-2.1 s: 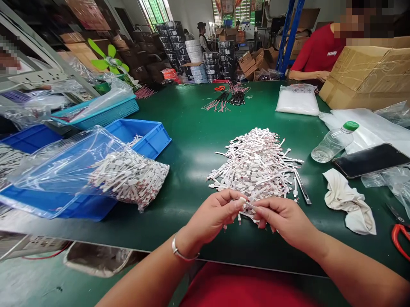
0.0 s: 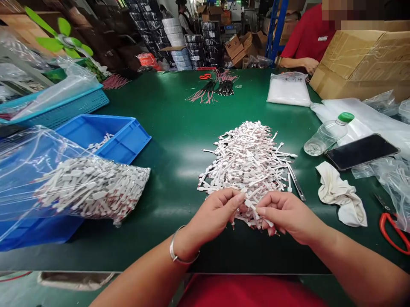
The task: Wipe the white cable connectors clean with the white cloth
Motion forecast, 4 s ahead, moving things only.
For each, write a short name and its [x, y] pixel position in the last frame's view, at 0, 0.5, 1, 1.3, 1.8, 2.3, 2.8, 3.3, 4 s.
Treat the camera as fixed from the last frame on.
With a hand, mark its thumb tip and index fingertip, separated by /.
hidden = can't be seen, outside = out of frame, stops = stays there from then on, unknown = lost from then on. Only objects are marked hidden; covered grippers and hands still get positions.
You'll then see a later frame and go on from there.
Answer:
large white cloth: [332, 185] [332, 185] [332, 185] [332, 185] [332, 185] [332, 185] [334, 186] [324, 200] [313, 245]
white cable connector: [256, 211] [260, 226] [260, 221] [260, 223] [259, 223] [291, 269] [328, 240] [328, 243] [312, 238]
left hand: [247, 194]/[247, 207] [252, 205]/[248, 218] [249, 205]/[245, 219] [249, 206]/[244, 219] [249, 207]/[244, 219] [280, 252]/[269, 261] [325, 232]/[311, 242] [324, 235]/[306, 244] [305, 231]/[296, 240]
right hand: [254, 210]/[260, 215] [251, 208]/[258, 221] [254, 204]/[257, 217] [247, 215]/[252, 221] [249, 217]/[251, 222] [279, 262]/[283, 274] [334, 204]/[332, 182] [327, 213]/[320, 212] [371, 247]/[357, 245]

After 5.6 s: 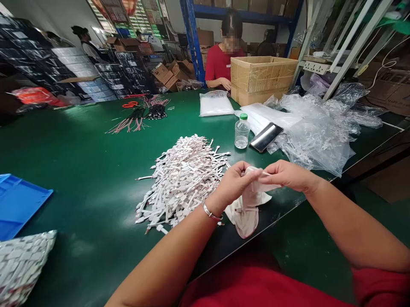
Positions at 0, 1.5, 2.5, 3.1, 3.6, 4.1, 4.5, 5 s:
small white cloth: [259, 186] [258, 142] [264, 186] [265, 187] [265, 186] [265, 186] [264, 182] [263, 181]
clear bottle with green cap: [242, 132] [252, 118] [243, 142] stops
left hand: [260, 169]/[251, 176] [229, 187]/[233, 189] [235, 216]/[234, 221] [235, 219]/[236, 221] [235, 219]/[236, 220] [236, 219]/[236, 221] [235, 219]/[236, 219] [235, 217]/[237, 216]
right hand: [261, 179]/[264, 185] [268, 107]/[271, 116] [251, 209]/[247, 216] [249, 213]/[248, 217] [249, 212]/[246, 215] [249, 212]/[246, 215] [250, 203]/[248, 206] [250, 195]/[253, 195]

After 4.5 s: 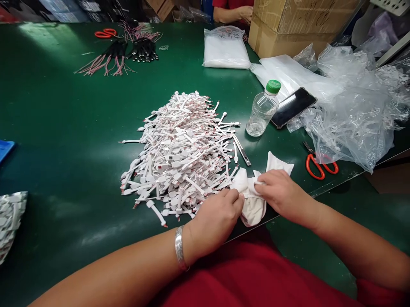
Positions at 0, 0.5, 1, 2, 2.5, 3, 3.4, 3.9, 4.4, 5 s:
large white cloth: [250, 200] [253, 199] [254, 197] [254, 197] [254, 197] [254, 197] [238, 198] [248, 206] stops
small white cloth: [277, 166] [277, 165] [276, 176] stops
white cable connector: [250, 193] [258, 197] hidden hidden hidden hidden hidden hidden hidden hidden
small bunch of white cable connectors: hidden hidden hidden hidden hidden hidden hidden [117, 188] [127, 175] [174, 186]
left hand: [240, 206]/[240, 204] [239, 204]/[241, 201] [239, 200]/[239, 197] [238, 199]/[237, 200] [238, 199]/[239, 198] [235, 207]/[245, 197] [228, 264]/[232, 253] [101, 192]/[110, 193] [120, 179]/[125, 182] [164, 193]/[170, 185]
right hand: [259, 191]/[256, 193] [263, 183]/[266, 183] [294, 164]/[292, 169] [368, 132]/[358, 132] unknown

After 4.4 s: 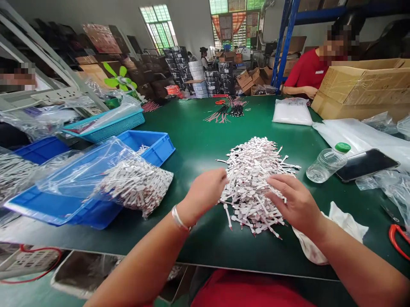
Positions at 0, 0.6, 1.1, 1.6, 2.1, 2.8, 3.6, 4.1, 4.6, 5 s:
small bunch of white cable connectors: [229, 180] [258, 196] [256, 197] [209, 173] [215, 172] [257, 196] [257, 198] [247, 214] [209, 178] [216, 177]
left hand: [227, 181]/[226, 184] [254, 198]/[254, 195] [252, 186]/[246, 201] [220, 169]/[218, 168] [225, 172]/[223, 169] [255, 199]/[257, 193] [253, 189]/[246, 201] [257, 193]/[259, 203] [214, 157]/[213, 173] [221, 179]/[219, 177]
right hand: [270, 193]/[265, 183] [269, 198]/[264, 193] [261, 207]/[270, 226] [255, 228]/[250, 231] [260, 216]/[254, 215] [266, 197]/[264, 203] [266, 200]/[271, 217] [259, 217]/[265, 238] [260, 213]/[253, 218] [261, 218]/[255, 224]

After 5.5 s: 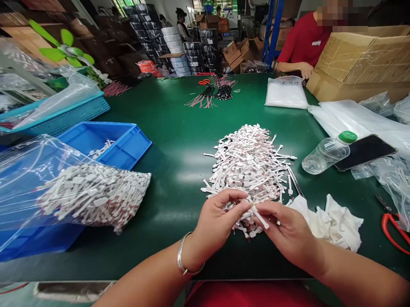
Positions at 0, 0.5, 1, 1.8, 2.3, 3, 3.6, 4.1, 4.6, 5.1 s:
small bunch of white cable connectors: [253, 210] [251, 203] [242, 209] [199, 185] [241, 209] [243, 213] [181, 186] [194, 193] [196, 192] [231, 226]
left hand: [250, 204]/[248, 200] [247, 200]/[246, 203] [237, 189]/[231, 200] [207, 189]/[203, 191] [246, 213]/[243, 212] [246, 205]/[238, 215] [182, 170]/[181, 170] [203, 193]/[199, 192] [202, 195]/[198, 198] [233, 228]/[235, 223]
right hand: [259, 221]/[254, 207] [267, 205]/[257, 203] [251, 221]/[251, 236] [258, 225]/[249, 223] [260, 219]/[255, 205] [264, 210]/[266, 224] [264, 218]/[256, 221] [263, 221]/[256, 225] [263, 223]/[256, 226] [260, 229]/[248, 220]

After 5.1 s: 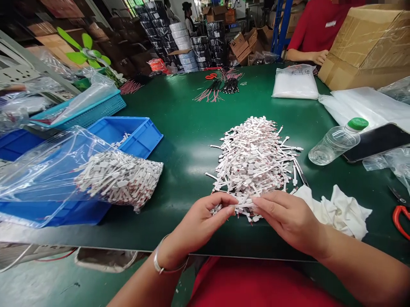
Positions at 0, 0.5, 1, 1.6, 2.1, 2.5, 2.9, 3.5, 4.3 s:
small bunch of white cable connectors: [234, 206] [233, 213] [199, 197] [210, 208] [223, 215] [230, 221] [237, 212] [257, 201] [119, 167]
left hand: [236, 208]/[238, 205] [240, 198]/[235, 204] [211, 194]/[212, 192] [219, 205]/[214, 212] [233, 210]/[233, 214] [238, 199]/[233, 207] [252, 198]/[250, 202] [270, 201]/[265, 181] [138, 159]/[156, 164]
right hand: [261, 211]/[249, 201] [253, 211]/[263, 228] [251, 221]/[250, 229] [255, 219]/[245, 206] [253, 213]/[249, 219] [247, 218]/[254, 234] [250, 227]/[247, 224] [252, 225]/[245, 219] [250, 239]/[240, 210]

